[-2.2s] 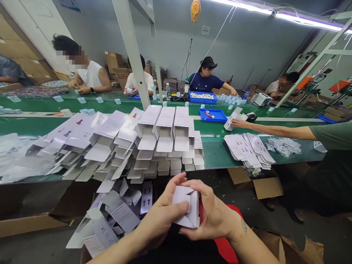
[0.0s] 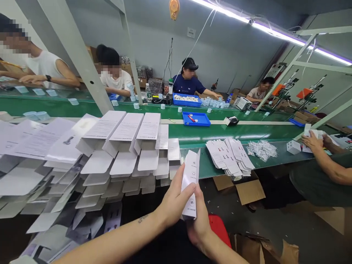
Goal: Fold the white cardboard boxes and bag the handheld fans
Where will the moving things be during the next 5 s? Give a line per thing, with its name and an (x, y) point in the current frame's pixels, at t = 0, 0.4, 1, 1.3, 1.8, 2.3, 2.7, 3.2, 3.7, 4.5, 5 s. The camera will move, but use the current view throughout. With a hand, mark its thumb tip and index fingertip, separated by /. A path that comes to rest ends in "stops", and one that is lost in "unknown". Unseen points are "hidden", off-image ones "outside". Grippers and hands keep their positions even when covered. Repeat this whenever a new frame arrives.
white cardboard fan box: (190, 183) (192, 180) (188, 176) (190, 178) (189, 180) (195, 179) (195, 182) (188, 183) (191, 178) (171, 196) (156, 202)
left hand: (192, 180)/(184, 164) (196, 183)/(186, 160) (186, 165)/(182, 158) (191, 157)/(191, 163) (193, 160)/(193, 167) (199, 165)/(198, 171) (198, 169)/(197, 174) (192, 168)/(189, 176) (190, 164)/(191, 170) (157, 189)/(167, 190) (129, 208)/(148, 199)
right hand: (198, 184)/(188, 178) (193, 176)/(189, 173) (202, 165)/(196, 161) (203, 169)/(200, 164) (199, 169)/(192, 169) (203, 165)/(197, 159) (201, 168)/(192, 165) (199, 171)/(191, 163) (186, 206)/(200, 161) (172, 208)/(170, 188) (160, 220)/(155, 189)

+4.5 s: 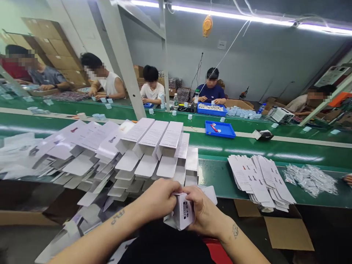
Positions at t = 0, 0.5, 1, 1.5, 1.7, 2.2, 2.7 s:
white cardboard fan box: (184, 210) (168, 212) (157, 207) (148, 212) (145, 216) (145, 218) (147, 224)
left hand: (171, 197)/(180, 201) (144, 211)/(161, 206) (147, 210)/(153, 183) (151, 210)/(156, 182) (148, 207)/(153, 186) (144, 204)/(153, 183) (143, 213)/(153, 177)
right hand: (183, 223)/(184, 201) (169, 231)/(169, 198) (157, 223)/(164, 193) (153, 224)/(151, 201) (153, 225)/(149, 202) (151, 228)/(151, 203) (146, 235)/(160, 200)

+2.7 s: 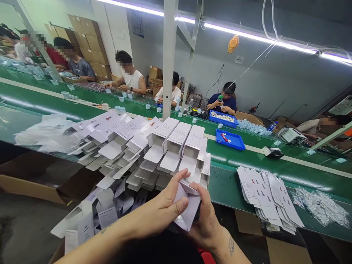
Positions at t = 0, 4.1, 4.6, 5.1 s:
white cardboard fan box: (185, 206) hidden (220, 203) (224, 180)

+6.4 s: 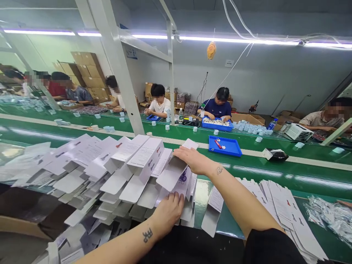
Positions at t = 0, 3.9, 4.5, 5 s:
left hand: (174, 210)/(183, 196) (228, 227)/(229, 222) (254, 222)/(258, 227) (233, 222)/(234, 224)
right hand: (193, 162)/(172, 154) (265, 214)/(270, 217) (267, 225)/(271, 229) (256, 209)/(261, 212)

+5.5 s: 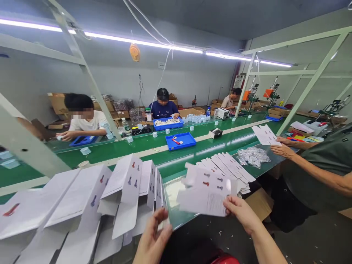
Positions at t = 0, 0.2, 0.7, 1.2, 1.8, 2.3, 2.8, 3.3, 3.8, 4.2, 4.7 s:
white cardboard fan box: (206, 192) (187, 243) hidden hidden hidden outside outside outside outside outside outside
right hand: (221, 198)/(227, 207) (215, 243)/(221, 253) unknown

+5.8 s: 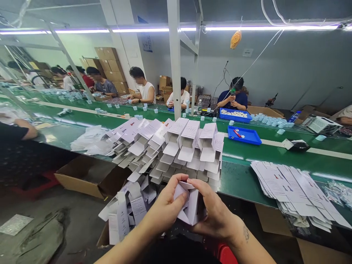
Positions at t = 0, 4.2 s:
right hand: (187, 219)/(192, 184) (283, 184)/(288, 188)

